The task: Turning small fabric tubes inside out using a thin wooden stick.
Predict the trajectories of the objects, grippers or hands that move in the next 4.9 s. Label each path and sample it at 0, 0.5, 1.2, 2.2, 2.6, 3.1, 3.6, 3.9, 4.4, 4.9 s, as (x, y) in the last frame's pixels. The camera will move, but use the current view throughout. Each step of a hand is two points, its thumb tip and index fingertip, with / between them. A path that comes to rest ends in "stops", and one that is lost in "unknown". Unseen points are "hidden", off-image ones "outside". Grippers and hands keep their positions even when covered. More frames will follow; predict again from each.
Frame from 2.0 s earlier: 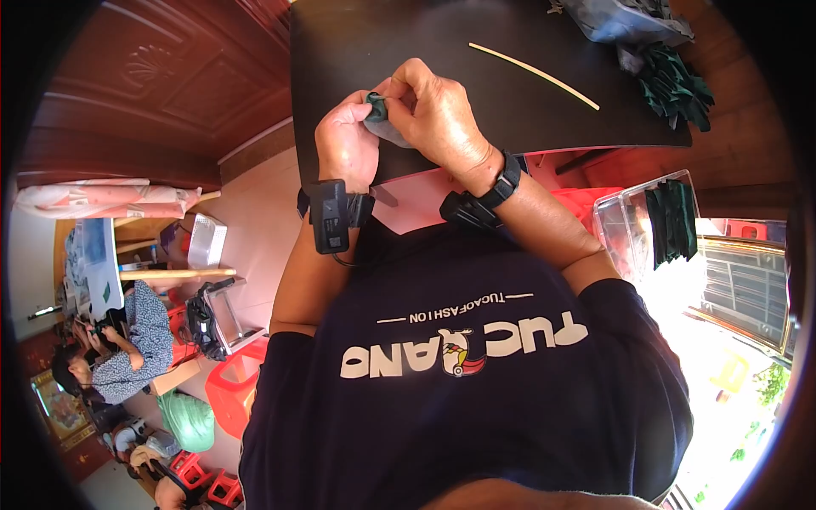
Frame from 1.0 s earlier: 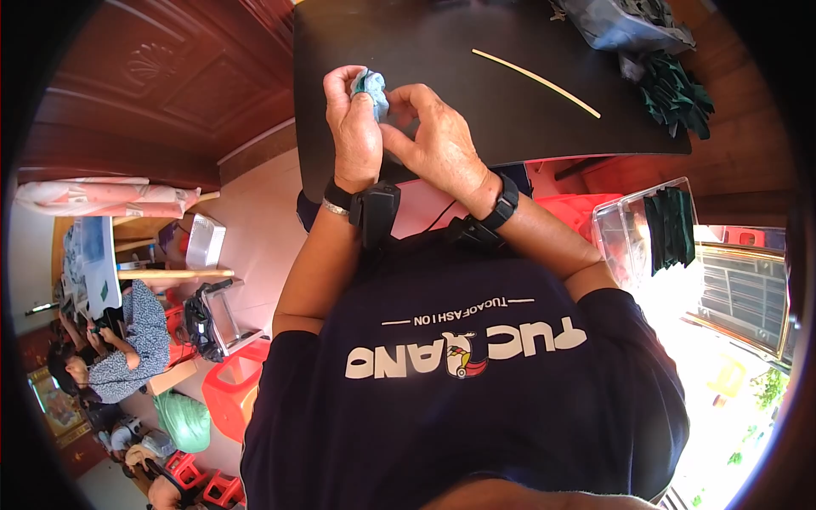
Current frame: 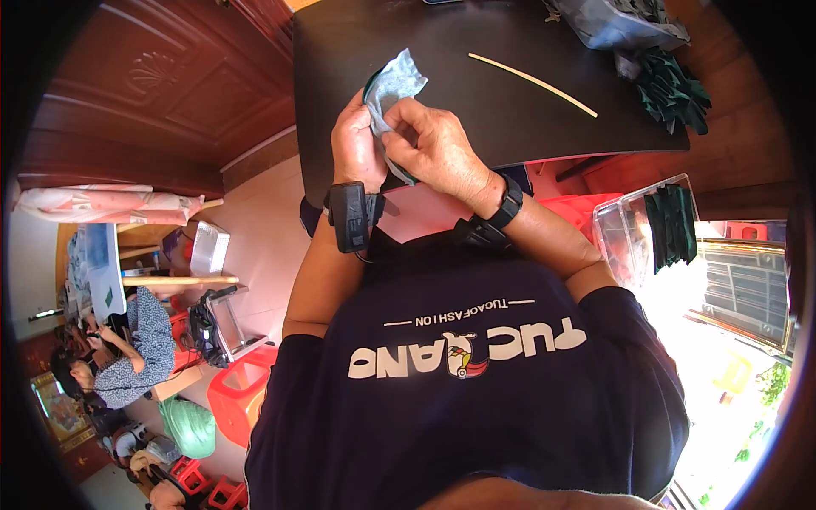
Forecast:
dark green velvet fabric tube: (384, 102) (392, 115) (402, 127) (385, 117) (384, 117) (404, 116) (380, 97) (377, 108) (376, 109) (410, 135)
left hand: (374, 103)/(391, 82) (375, 121)/(388, 100) (389, 124)/(414, 114) (377, 115)/(379, 105) (368, 119)/(378, 108) (387, 117)/(404, 108) (363, 112)/(371, 91) (357, 112)/(377, 88) (373, 118)/(376, 106) (399, 132)/(417, 127)
right hand: (391, 138)/(396, 129) (413, 123)/(414, 117) (412, 108)/(409, 101) (392, 104)/(390, 100) (399, 114)/(399, 106) (404, 95)/(404, 89) (392, 116)/(393, 107) (396, 111)/(391, 102) (392, 111)/(396, 103) (404, 104)/(398, 96)

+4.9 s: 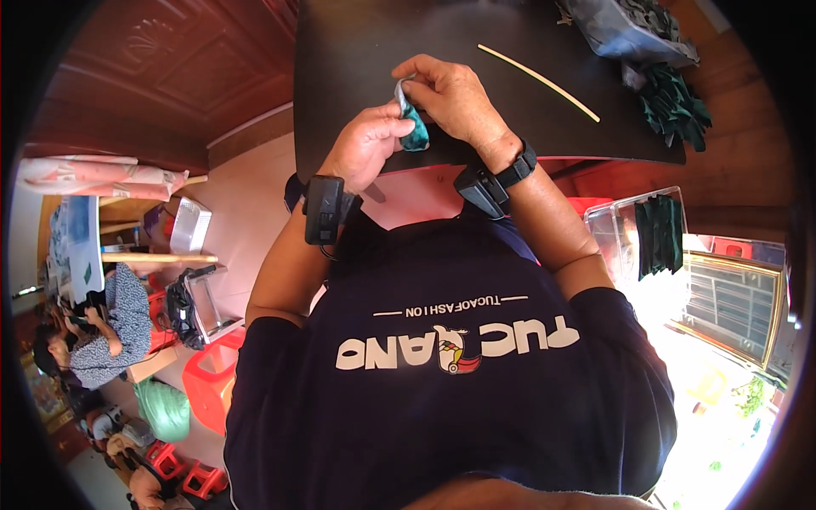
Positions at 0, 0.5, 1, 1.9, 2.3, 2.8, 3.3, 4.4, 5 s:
dark green velvet fabric tube: (411, 120) (381, 78) (400, 85) (370, 79) (396, 90) (401, 82) (384, 89) (389, 79) (396, 89)
left hand: (401, 116)/(420, 113) (375, 91)/(390, 94) (378, 72)/(397, 74) (353, 77)/(357, 73) (361, 80)/(371, 78) (380, 86)/(391, 81) (361, 78)/(357, 76) (374, 81)/(388, 74) (373, 95)/(390, 81)
right hand: (408, 88)/(402, 80) (395, 104)/(406, 94) (421, 90)/(412, 68) (361, 106)/(392, 108) (396, 82)/(413, 92) (402, 93)/(407, 85) (395, 111)/(400, 103) (409, 80)/(412, 76) (411, 78)/(415, 73)

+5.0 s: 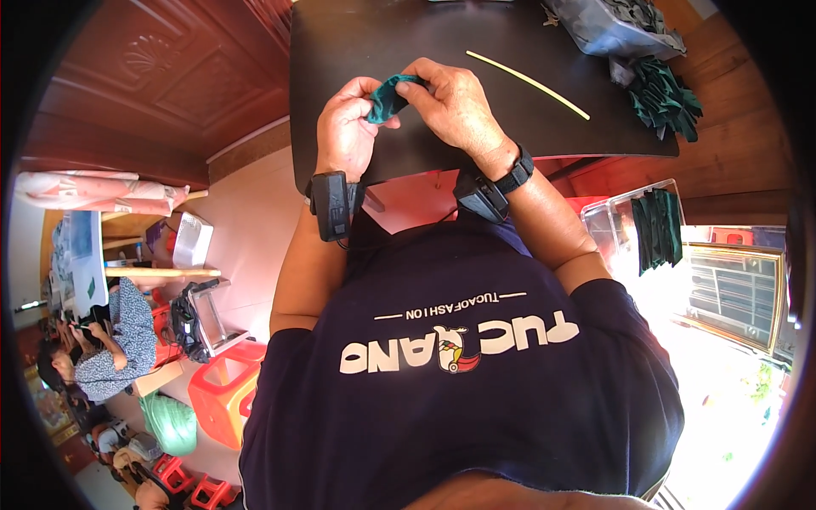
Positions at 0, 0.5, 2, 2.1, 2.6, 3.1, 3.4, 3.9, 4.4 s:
dark green velvet fabric tube: (388, 98) (403, 123) (389, 100) (372, 98) (339, 90) (355, 85) (354, 86) (376, 79) (387, 75)
thin wooden stick: (530, 82) (530, 82) (530, 82) (530, 82) (521, 83) (440, 119) (439, 122) (424, 114) (418, 107)
left hand: (366, 105)/(382, 90) (403, 138)/(426, 133) (371, 83)/(401, 83) (359, 83)/(383, 84) (316, 74)/(351, 72) (330, 66)/(361, 60) (332, 70)/(359, 61) (402, 88)/(410, 76) (383, 80)/(403, 69)
right hand: (402, 87)/(406, 82) (392, 91)/(392, 85) (405, 110)/(387, 120) (402, 119)/(391, 131) (521, 83)/(528, 77) (457, 126)/(456, 125) (455, 131)/(454, 128) (435, 123)/(431, 128) (432, 121)/(425, 128)

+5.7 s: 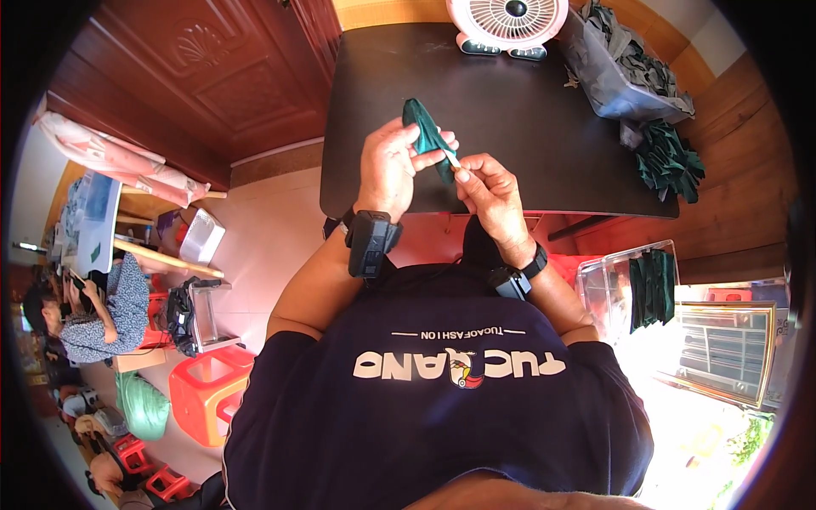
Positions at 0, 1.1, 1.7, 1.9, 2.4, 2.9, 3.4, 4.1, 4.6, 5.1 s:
dark green velvet fabric tube: (428, 135) (428, 155) (423, 149) (424, 151) (425, 160) (429, 171) (425, 162) (421, 167) (428, 161) (418, 167)
thin wooden stick: (451, 157) (447, 169) (448, 166) (450, 165) (448, 172) (448, 181) (452, 171) (446, 176) (454, 167) (443, 182)
left hand: (411, 123)/(430, 124) (391, 127)/(403, 123) (394, 128)/(410, 126) (394, 128)/(412, 128) (395, 136)/(419, 135) (404, 145)/(418, 155) (396, 143)/(418, 152) (399, 149)/(414, 160) (409, 147)/(429, 148) (385, 139)/(407, 133)
right hand: (458, 173)/(455, 173) (460, 177)/(456, 186) (458, 178)/(456, 182) (456, 180)/(462, 177) (456, 180)/(454, 186) (456, 176)/(452, 191) (455, 180)/(462, 178) (455, 181)/(454, 189) (459, 177)/(459, 177) (455, 197)/(450, 188)

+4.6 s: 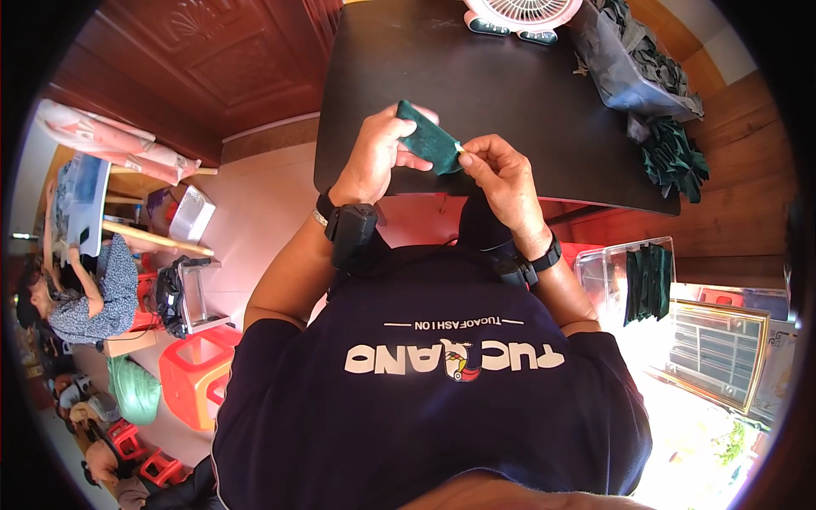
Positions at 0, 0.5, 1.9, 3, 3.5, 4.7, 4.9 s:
dark green velvet fabric tube: (430, 140) (420, 146) (425, 143) (438, 103) (451, 117) (442, 123) (435, 127)
thin wooden stick: (459, 148) (446, 163) (460, 168) (451, 145) (461, 150) (453, 158) (451, 160)
left hand: (411, 125)/(432, 126) (385, 115)/(409, 109) (385, 83)/(433, 50) (397, 85)/(414, 58) (418, 111)/(437, 93) (416, 117)/(438, 106) (415, 128)/(433, 118)
right hand: (462, 159)/(461, 158) (456, 178)/(451, 169) (469, 158)/(447, 171) (459, 158)/(452, 157) (457, 159)/(459, 159) (459, 160)/(451, 165) (459, 158)/(449, 169)

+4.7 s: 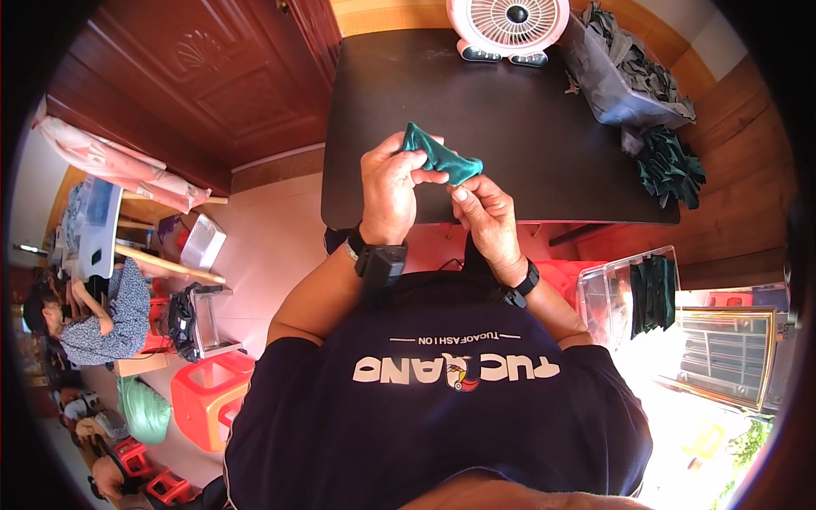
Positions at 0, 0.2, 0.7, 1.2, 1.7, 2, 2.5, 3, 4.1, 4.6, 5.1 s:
dark green velvet fabric tube: (439, 156) (433, 159) (422, 172) (414, 163) (450, 152) (438, 143) (436, 166) (437, 166) (432, 171) (421, 184) (430, 183)
thin wooden stick: (451, 187) (450, 190) (455, 185) (465, 183) (472, 154) (458, 166) (450, 189) (455, 184) (462, 194) (444, 197) (457, 195)
left hand: (414, 151)/(434, 139) (414, 161)/(431, 151) (402, 154)/(407, 166) (399, 149)/(399, 171) (446, 194)/(443, 206) (387, 148)/(391, 115) (419, 158)/(442, 154) (414, 160)/(437, 158) (403, 151)/(421, 148) (390, 162)/(406, 162) (406, 152)/(418, 150)
right hand: (457, 190)/(450, 195) (457, 187)/(449, 199) (461, 192)/(464, 189) (474, 194)/(478, 192) (474, 168)/(466, 175) (465, 178)/(460, 180) (460, 196)/(448, 210) (459, 191)/(454, 200) (460, 199)/(461, 198) (449, 208)/(443, 217) (457, 210)/(460, 205)

